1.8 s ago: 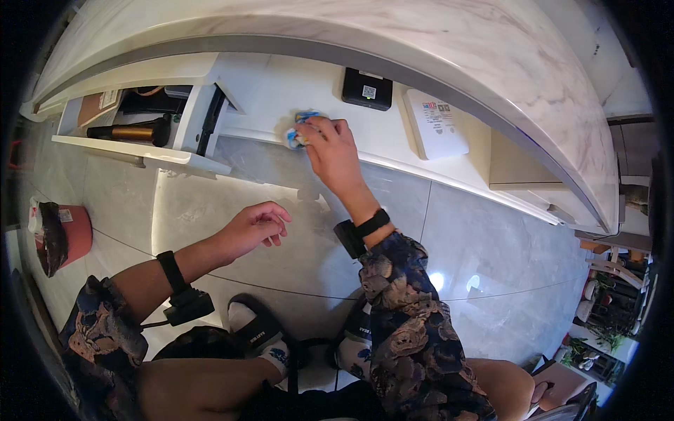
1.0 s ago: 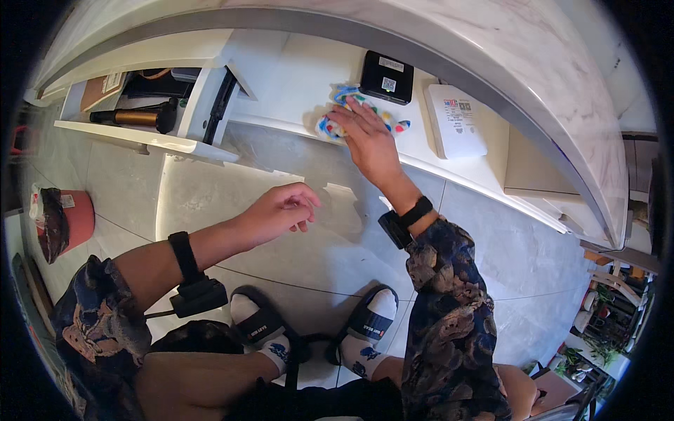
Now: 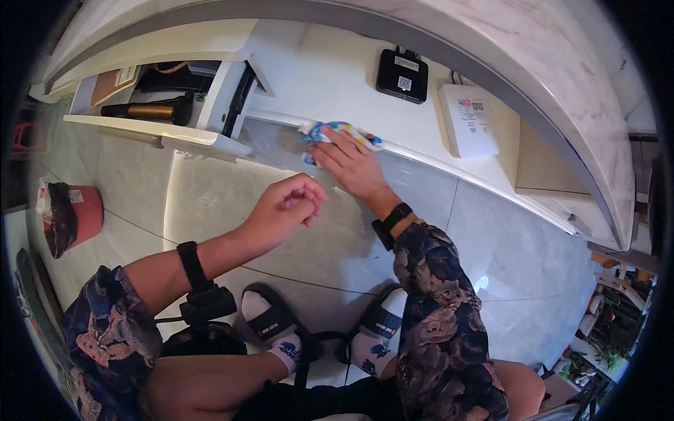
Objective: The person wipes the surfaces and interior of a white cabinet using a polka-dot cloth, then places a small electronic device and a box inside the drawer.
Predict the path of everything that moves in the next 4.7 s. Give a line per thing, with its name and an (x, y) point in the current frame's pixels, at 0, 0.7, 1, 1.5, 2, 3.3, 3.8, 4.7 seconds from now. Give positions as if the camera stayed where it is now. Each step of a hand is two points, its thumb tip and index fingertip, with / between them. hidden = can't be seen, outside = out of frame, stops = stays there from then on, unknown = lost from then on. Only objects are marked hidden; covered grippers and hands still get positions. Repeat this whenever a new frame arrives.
polka-dot cloth: (332, 137) (414, 132) (412, 122) (433, 122) (425, 99) hidden hidden hidden
small black electronic box with QR sticker: (402, 76) (402, 76) (404, 74) (427, 65) hidden hidden hidden hidden
left hand: (312, 205)/(323, 202) (379, 94)/(365, 80) (387, 70)/(380, 74) (382, 50)/(380, 44) (347, 41)/(349, 29) (308, 34)/(318, 18) (347, 19)/(362, 8) (309, 32)/(324, 15)
right hand: (328, 163)/(312, 152) (424, 108)/(433, 101) (422, 93)/(412, 90) (449, 96)/(441, 80) (406, 108)/(426, 87) (414, 48)/(417, 42) (328, 29)/(323, 18) (386, 24)/(389, 17)

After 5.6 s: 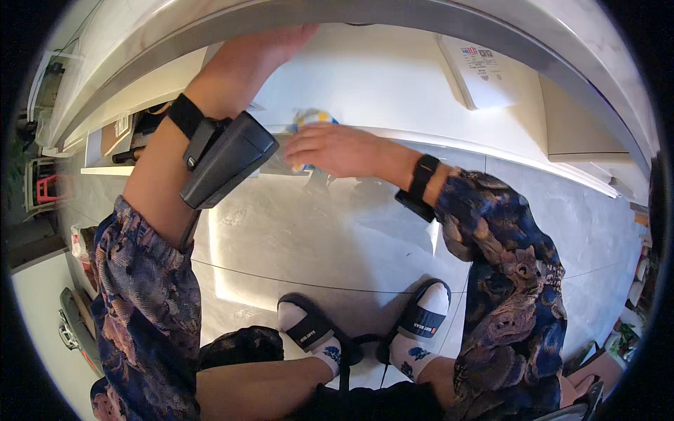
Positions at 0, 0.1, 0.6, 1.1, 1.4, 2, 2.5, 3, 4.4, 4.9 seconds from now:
polka-dot cloth: (312, 126) (289, 173) (400, 130) (399, 132) (395, 129) (374, 216) (362, 117) (261, 79) (246, 120) (288, 118)
small black electronic box with QR sticker: hidden hidden (369, 42) (356, 57) (354, 58) (357, 67) (339, 60) stops
left hand: (294, 28)/(305, 7) (301, 12)/outside (335, 32)/(344, 25) (329, 60)/(332, 47) (329, 61)/(329, 49) (336, 69)/(328, 57) (306, 120)/(308, 109) (235, 222)/(246, 219) (244, 240)/(255, 237) (252, 242)/(262, 239)
right hand: (309, 155)/(283, 155) (308, 165)/(282, 162) (419, 106)/(394, 90) (423, 106)/(399, 90) (425, 102)/(398, 85) (386, 214)/(360, 200) (354, 83)/(353, 56) (258, 112)/(254, 91) (259, 154)/(246, 146) (319, 148)/(284, 133)

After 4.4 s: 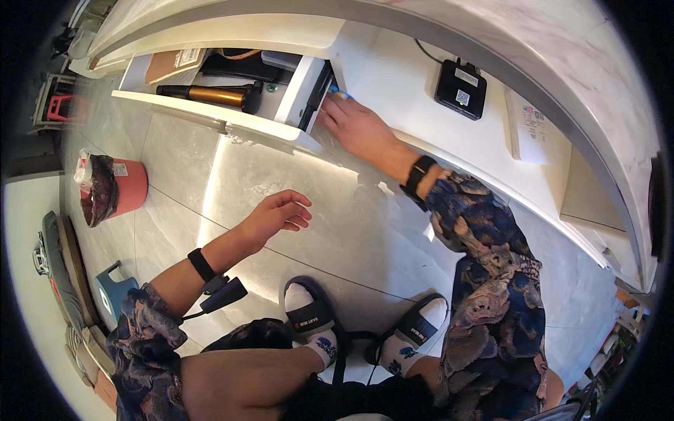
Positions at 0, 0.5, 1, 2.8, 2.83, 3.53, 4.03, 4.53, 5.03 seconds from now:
polka-dot cloth: (339, 96) (387, 112) (336, 111) (426, 165) (426, 173) (384, 118) (480, 163) (490, 170) (430, 135)
left hand: (299, 205)/(309, 206) (304, 210)/(313, 210) (302, 210)/(311, 210) (319, 190)/(326, 183) (315, 193)/(321, 186) (322, 198)/(329, 193) (330, 196)/(336, 191) (340, 198)/(347, 194) (336, 201)/(344, 198)
right hand: (339, 131)/(328, 119) (401, 148)/(380, 123) (339, 145)/(322, 129) (424, 189)/(414, 177) (425, 193)/(414, 181) (394, 147)/(379, 132) (487, 167)/(477, 152) (490, 188)/(483, 174) (436, 166)/(424, 154)

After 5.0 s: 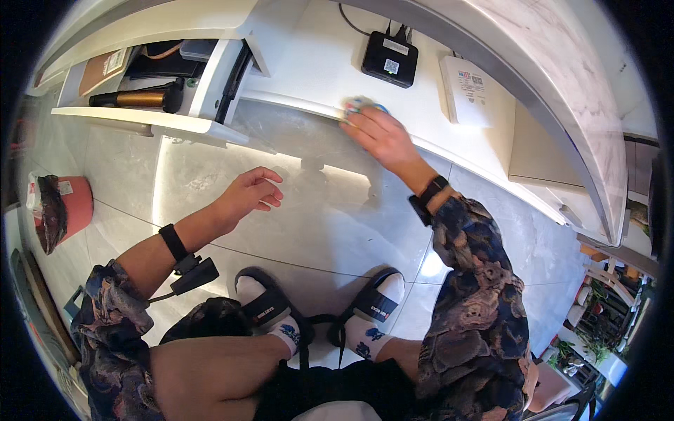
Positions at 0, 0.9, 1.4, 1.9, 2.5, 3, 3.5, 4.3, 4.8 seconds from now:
polka-dot cloth: (361, 108) (406, 118) (297, 80) (281, 93) (337, 116) (274, 160) (261, 96) (266, 83) (267, 94)
left hand: (269, 188)/(277, 184) (276, 188)/(282, 186) (268, 196)/(274, 193) (271, 202)/(279, 198) (275, 201)/(282, 197) (263, 206)/(269, 201) (261, 209)/(267, 205) stops
right hand: (371, 140)/(356, 128) (405, 135)/(402, 114) (290, 105)/(284, 84) (281, 122)/(266, 110) (344, 116)/(328, 100) (274, 154)/(259, 146) (272, 108)/(264, 93) (262, 106)/(255, 90) (270, 113)/(255, 100)

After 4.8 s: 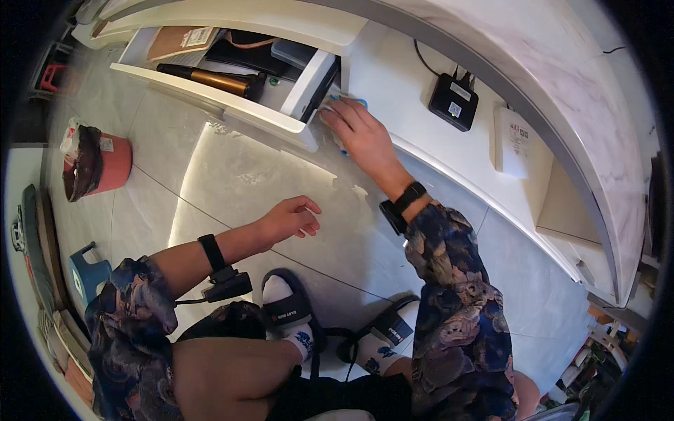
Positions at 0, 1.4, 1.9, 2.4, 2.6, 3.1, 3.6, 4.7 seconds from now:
polka-dot cloth: (341, 108) (370, 114) (441, 194) (401, 106) (344, 178) (354, 130) (353, 127) (418, 179)
left hand: (312, 218)/(318, 215) (318, 216)/(324, 214) (326, 216)/(333, 214) (341, 215)/(346, 213) (336, 216)/(342, 214) (335, 218)/(341, 216) (336, 217)/(342, 214) (386, 193)/(402, 142)
right hand: (340, 127)/(329, 111) (385, 147)/(370, 134) (445, 220)/(437, 209) (409, 132)/(401, 106) (373, 180)/(352, 168) (371, 167)/(362, 159) (372, 146)/(360, 135) (447, 175)/(423, 134)

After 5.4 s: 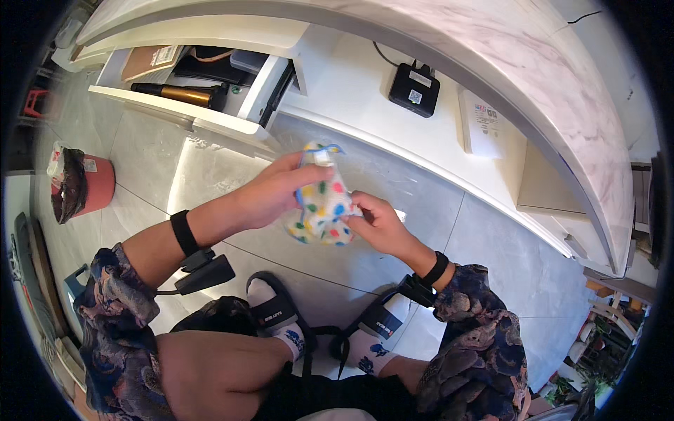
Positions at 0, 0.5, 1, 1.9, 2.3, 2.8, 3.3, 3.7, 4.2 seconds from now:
polka-dot cloth: (321, 198) (359, 70) (348, 202) (462, 180) (321, 123) (364, 97) (362, 116) (341, 139) (410, 145)
left hand: (323, 164)/(336, 168) (305, 205)/(310, 209) (309, 213)/(315, 216) (324, 206)/(326, 211) (297, 203)/(302, 207) (295, 220)/(300, 223) (297, 217)/(301, 221) (299, 217)/(303, 222) (302, 218)/(307, 221)
right hand: (348, 222)/(342, 198) (366, 73)/(371, 62) (361, 193)/(347, 182) (441, 172)/(464, 171) (312, 144)/(318, 134) (354, 111)/(358, 99) (374, 158)/(359, 150) (363, 159)/(343, 148) (404, 174)/(398, 164)

